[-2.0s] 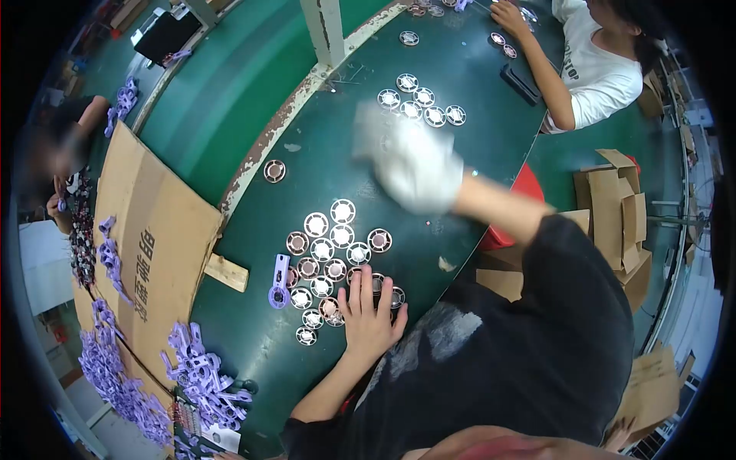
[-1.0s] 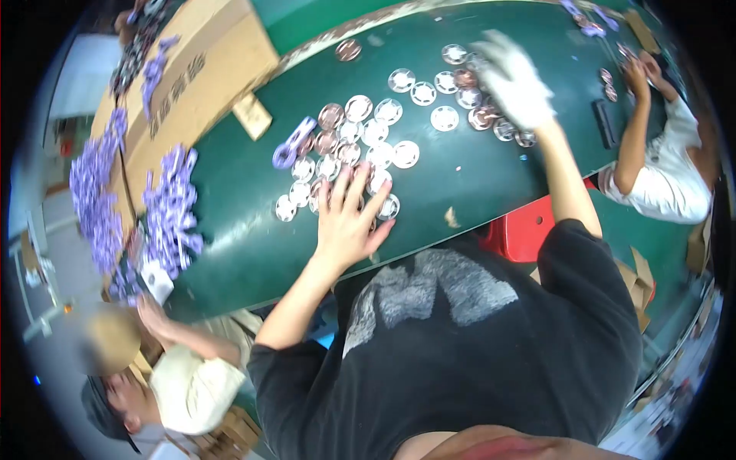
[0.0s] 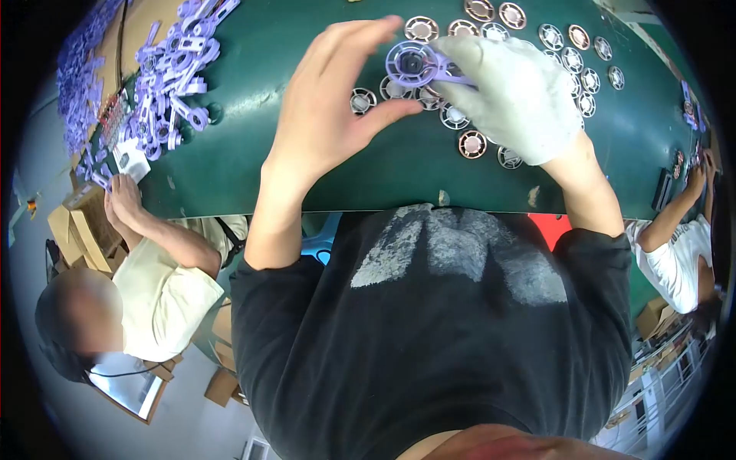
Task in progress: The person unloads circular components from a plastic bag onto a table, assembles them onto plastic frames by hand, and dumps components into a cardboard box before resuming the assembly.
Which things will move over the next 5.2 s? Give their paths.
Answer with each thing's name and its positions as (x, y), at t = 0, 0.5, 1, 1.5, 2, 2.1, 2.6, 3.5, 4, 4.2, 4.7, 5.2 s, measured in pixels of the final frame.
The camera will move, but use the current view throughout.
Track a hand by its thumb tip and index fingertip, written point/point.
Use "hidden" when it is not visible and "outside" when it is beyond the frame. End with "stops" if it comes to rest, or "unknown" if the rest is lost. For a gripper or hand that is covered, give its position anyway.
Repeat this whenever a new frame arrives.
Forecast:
purple plastic fan frame: (430, 67) (459, 111) (480, 124) (495, 128) (473, 94) (483, 57) hidden hidden hidden hidden hidden hidden
purple plastic fan frame: hidden hidden hidden hidden hidden hidden hidden (244, 64) (436, 59) (510, 71) (511, 108) (491, 135)
purple plastic fan frame: hidden hidden hidden hidden hidden hidden hidden (198, 66) (341, 74) stops
purple plastic fan frame: hidden hidden hidden hidden hidden hidden hidden (195, 151) (293, 97) stops
round rose-gold grille: (363, 101) (425, 117) (462, 108) (468, 137) (489, 95) (492, 24) hidden hidden hidden hidden hidden hidden
round rose-gold grille: hidden hidden hidden hidden hidden hidden hidden hidden hidden hidden (391, 78) (476, 133)
left hand: (407, 99)/(396, 37) (444, 142)/(427, 89) (464, 138)/(470, 83) (475, 147)/(499, 105) (499, 81)/(507, 60) (495, 5)/(494, 6) outside (269, 72)/(245, 58) (428, 86)/(415, 48) (443, 129)/(439, 70) (392, 93)/(393, 70) (483, 128)/(486, 112)
right hand: (448, 81)/(440, 34) (463, 121)/(466, 86) (479, 130)/(492, 101) (470, 136)/(480, 128) (488, 111)/(496, 92) (527, 79)/(531, 52) (573, 74)/(564, 55) (511, 91)/(501, 68) (436, 116)/(434, 87) (494, 88)/(468, 73) (507, 131)/(503, 148) (475, 158)/(483, 164)

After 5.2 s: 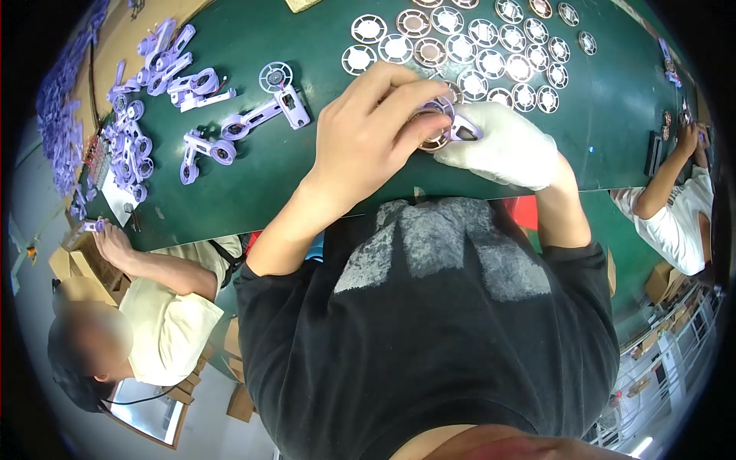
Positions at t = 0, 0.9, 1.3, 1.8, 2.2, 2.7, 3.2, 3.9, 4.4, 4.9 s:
purple plastic fan frame: (284, 94) (284, 94) (284, 94) (284, 94) (294, 93) (470, 88) (457, 115) (449, 111) (473, 99) hidden
round rose-gold grille: (431, 125) (440, 133) (448, 133) hidden hidden hidden hidden hidden hidden hidden
round rose-gold grille: (359, 60) (359, 60) (359, 60) (359, 60) (359, 60) (358, 61) (432, 103) (434, 126) (432, 99) hidden
left hand: (439, 119)/(438, 102) (432, 167)/(462, 102) (467, 139)/(475, 102) outside (295, 61)/(277, 58) (355, 83)/(367, 55) (430, 98)/(432, 73) (460, 152)/(465, 97) (454, 85)/(456, 63) (214, 18)/outside
right hand: (438, 151)/(450, 155) (428, 147)/(444, 157) (437, 146)/(449, 123) (482, 106)/(472, 77) (446, 139)/(435, 104) (459, 104)/(468, 77) (448, 121)/(459, 100) (430, 139)/(447, 129) (458, 136)/(469, 91) (495, 114)/(486, 80)

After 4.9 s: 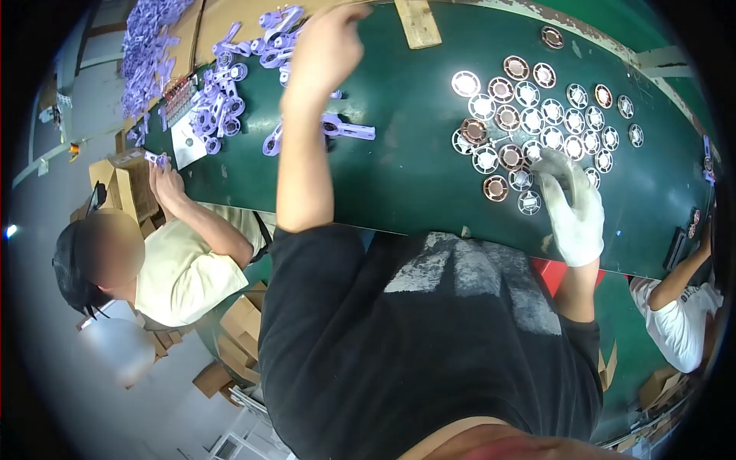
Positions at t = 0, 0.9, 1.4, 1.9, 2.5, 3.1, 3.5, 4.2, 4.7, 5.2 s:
purple plastic fan frame: hidden (508, 159) (529, 170) (527, 179) (517, 191) hidden hidden hidden hidden hidden
purple plastic fan frame: (347, 129) (347, 129) (347, 129) (347, 129) (347, 129) (347, 129) (359, 143) (511, 178) stops
round rose-gold grille: (473, 130) (473, 130) (505, 155) (509, 166) (509, 196) hidden hidden hidden hidden hidden
round rose-gold grille: hidden hidden hidden hidden (469, 141) (469, 141) (469, 141) (469, 141) (491, 169) (485, 165)
left hand: (352, 27)/(363, 13) (481, 156)/(479, 115) (494, 171)/(508, 157) (507, 189)/(524, 148) (528, 208)/(541, 182) (473, 5)/outside (351, 146)/(335, 119) (481, 182)/(480, 134) (499, 190)/(494, 147) (506, 196)/(494, 146)
right hand: (546, 180)/(546, 152) (511, 175)/(524, 149) (524, 179)/(540, 155) (515, 185)/(529, 158) (505, 194)/(523, 186) (542, 178)/(554, 144) (525, 189)/(527, 159) (517, 190)/(527, 162) (507, 189)/(516, 162) (506, 189)/(512, 160)

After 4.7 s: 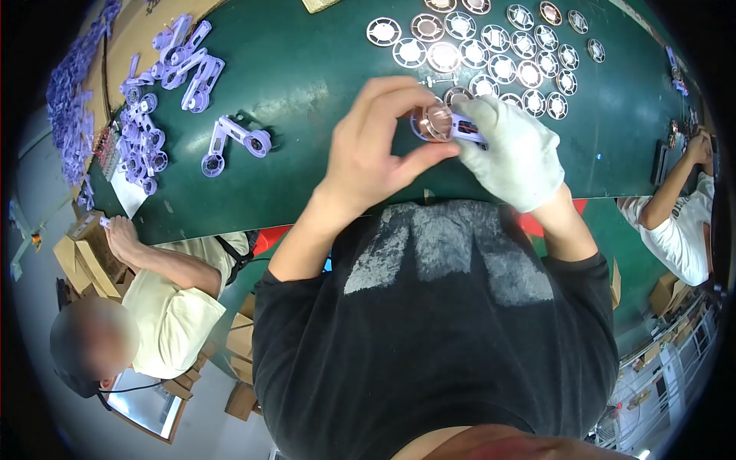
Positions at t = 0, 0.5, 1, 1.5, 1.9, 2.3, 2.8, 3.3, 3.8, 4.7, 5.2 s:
purple plastic fan frame: (460, 127) (458, 127) (470, 145) (451, 157) outside hidden hidden hidden hidden hidden hidden
purple plastic fan frame: (246, 136) (246, 136) (246, 136) (246, 136) (237, 140) (230, 144) (223, 148) (408, 77) (500, 44) (464, 114) (470, 111)
purple plastic fan frame: (215, 151) (215, 151) (215, 151) (215, 151) (213, 146) (211, 141) (209, 136) (443, 167) stops
round rose-gold grille: (431, 121) (424, 117) (443, 150) (443, 166) outside hidden hidden hidden hidden hidden hidden
round rose-gold grille: (384, 32) (384, 32) (384, 32) (384, 32) (384, 32) (384, 32) (384, 32) (384, 32) (388, 28) (444, 97) (444, 99)
left hand: (448, 144)/(427, 93) (459, 147)/(429, 93) (450, 165)/(456, 119) (472, 175)/(476, 140) outside outside (255, 153)/(228, 120) (427, 92)/(405, 55) (392, 54)/(400, 18) (447, 127)/(458, 74) (451, 124)/(450, 81)
right hand: (459, 138)/(462, 105) (458, 139)/(456, 103) (439, 163)/(447, 160) (447, 169)/(459, 144) (535, 93)/(559, 54) (537, 120)/(546, 88) (459, 137)/(450, 96) (415, 105)/(427, 75) (500, 54)/(501, 31) (464, 123)/(464, 102) (462, 125)/(469, 99)

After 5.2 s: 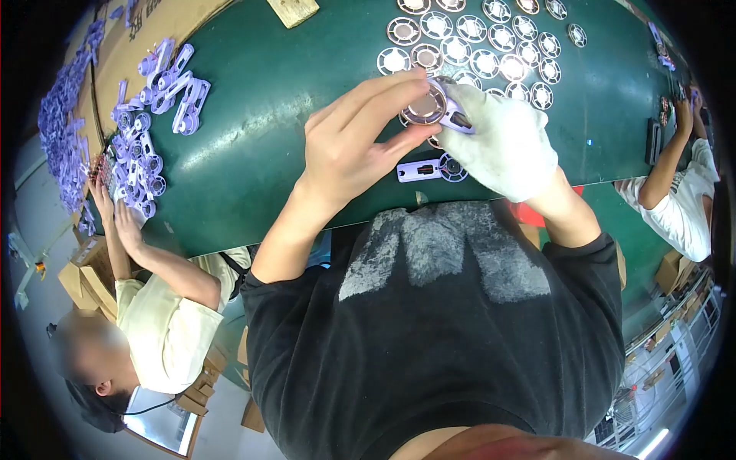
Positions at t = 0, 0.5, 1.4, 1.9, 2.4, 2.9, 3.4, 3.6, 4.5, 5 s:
purple plastic fan frame: (431, 169) (431, 169) (431, 169) (454, 164) (514, 105) (467, 112) (475, 131) (472, 134) (455, 102) hidden
round rose-gold grille: (423, 102) (427, 134) hidden hidden hidden hidden hidden hidden hidden hidden
round rose-gold grille: (393, 61) (393, 61) (393, 61) (393, 61) (394, 63) (422, 95) (454, 122) (449, 122) (445, 111) hidden
left hand: (433, 127)/(426, 85) (458, 145)/(458, 99) (471, 117)/(467, 81) (461, 169)/(458, 139) (405, 76)/(390, 43) (438, 108)/(455, 91) (458, 153)/(478, 106) (458, 151)/(464, 98) (455, 97)/(456, 74) unknown
right hand: (445, 127)/(450, 99) (425, 143)/(426, 114) (531, 113)/(523, 89) (515, 130)/(511, 92) (497, 116)/(504, 91) (465, 130)/(468, 111) (472, 143)/(460, 111) (469, 144)/(457, 112) (445, 133)/(452, 104) (524, 104)/(515, 76)

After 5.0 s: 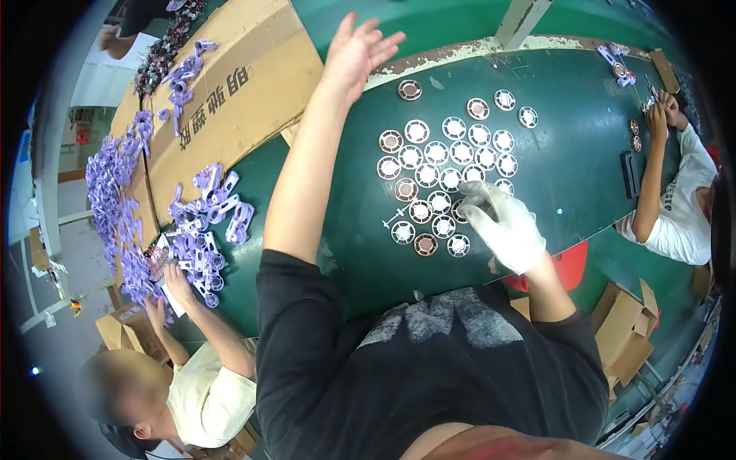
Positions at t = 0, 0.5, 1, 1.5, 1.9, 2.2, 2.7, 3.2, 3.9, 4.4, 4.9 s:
purple plastic fan frame: hidden hidden (305, 224) (488, 202) (427, 233) (415, 231) (424, 248) (426, 249) (410, 236) hidden hidden
purple plastic fan frame: hidden hidden (275, 251) (285, 237) stops
round rose-gold grille: (403, 232) (403, 232) (403, 232) (402, 231) (394, 227) (392, 226) (402, 246) (413, 251) (407, 243) hidden hidden
left hand: (374, 35)/(350, 19) (259, 221)/(237, 206) (316, 236)/(299, 234) (404, 249)/(406, 234) (389, 234)/(385, 227) (396, 239)/(383, 216) (408, 262)/(399, 230) (408, 274)/(408, 236) (413, 247)/(414, 222) (355, 38)/(357, 30) (296, 257)/(276, 240)
right hand: (471, 212)/(464, 190) (448, 234)/(444, 212) (408, 257)/(405, 223) (483, 206)/(468, 203) (421, 248)/(425, 225) (406, 246)/(411, 228) (417, 257)/(416, 242) (402, 263)/(420, 259) (404, 251)/(405, 225) (463, 202)/(463, 169) (447, 223)/(442, 195)

